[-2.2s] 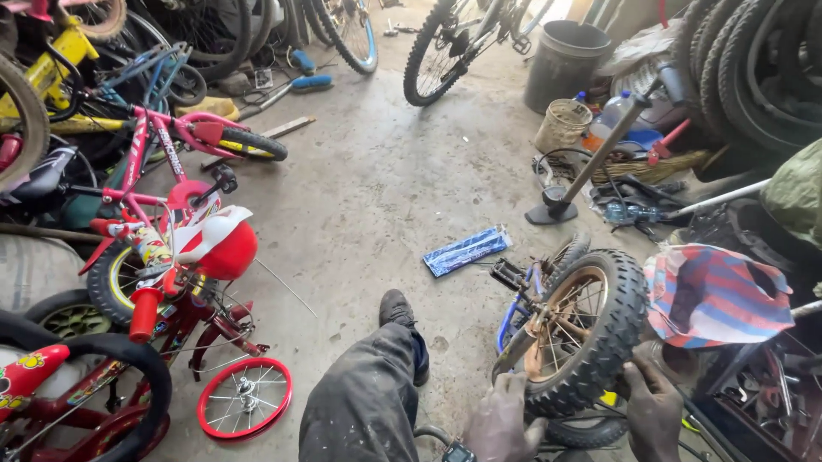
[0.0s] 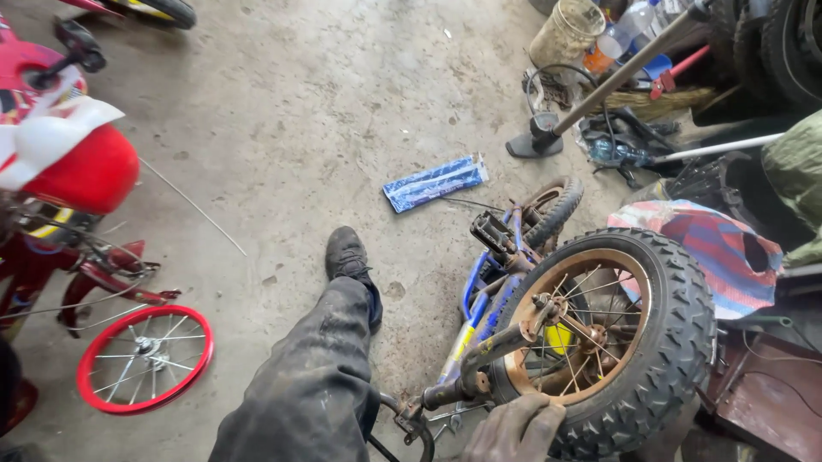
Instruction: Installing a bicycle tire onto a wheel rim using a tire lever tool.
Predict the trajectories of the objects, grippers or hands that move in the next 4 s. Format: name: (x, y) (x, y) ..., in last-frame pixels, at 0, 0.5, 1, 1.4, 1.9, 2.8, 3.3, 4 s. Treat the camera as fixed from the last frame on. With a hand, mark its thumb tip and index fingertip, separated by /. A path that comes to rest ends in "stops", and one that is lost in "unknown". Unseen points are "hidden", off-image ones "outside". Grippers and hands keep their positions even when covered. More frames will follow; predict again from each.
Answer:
small bicycle wheel with knobby black tire: (601, 341) (605, 330) (609, 353) (614, 371) (607, 362) (607, 359) (611, 358) (599, 367)
left hand: (552, 422)/(557, 412) (563, 419)/(563, 413) outside/(564, 413) outside/(594, 423) outside/(628, 409) outside/(613, 408) outside/(612, 409) (504, 351)/(508, 332)

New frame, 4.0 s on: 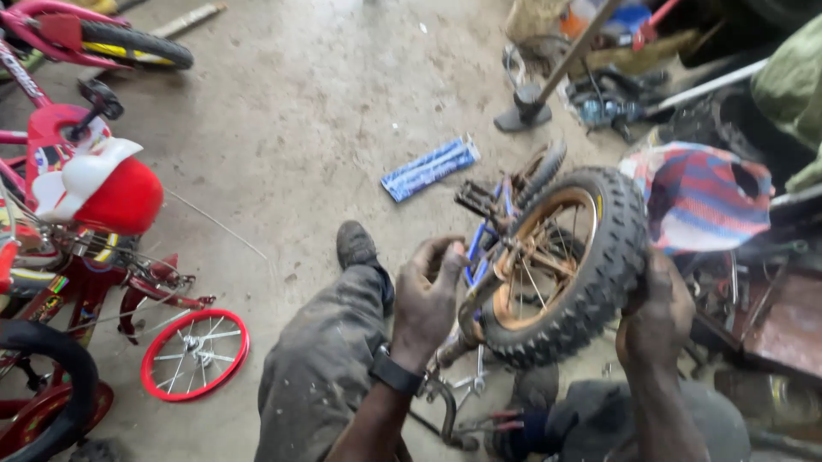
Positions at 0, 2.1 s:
left hand: (458, 252)/(466, 242) (505, 367)/(513, 314)
right hand: (659, 263)/(639, 242) (640, 333)/(625, 351)

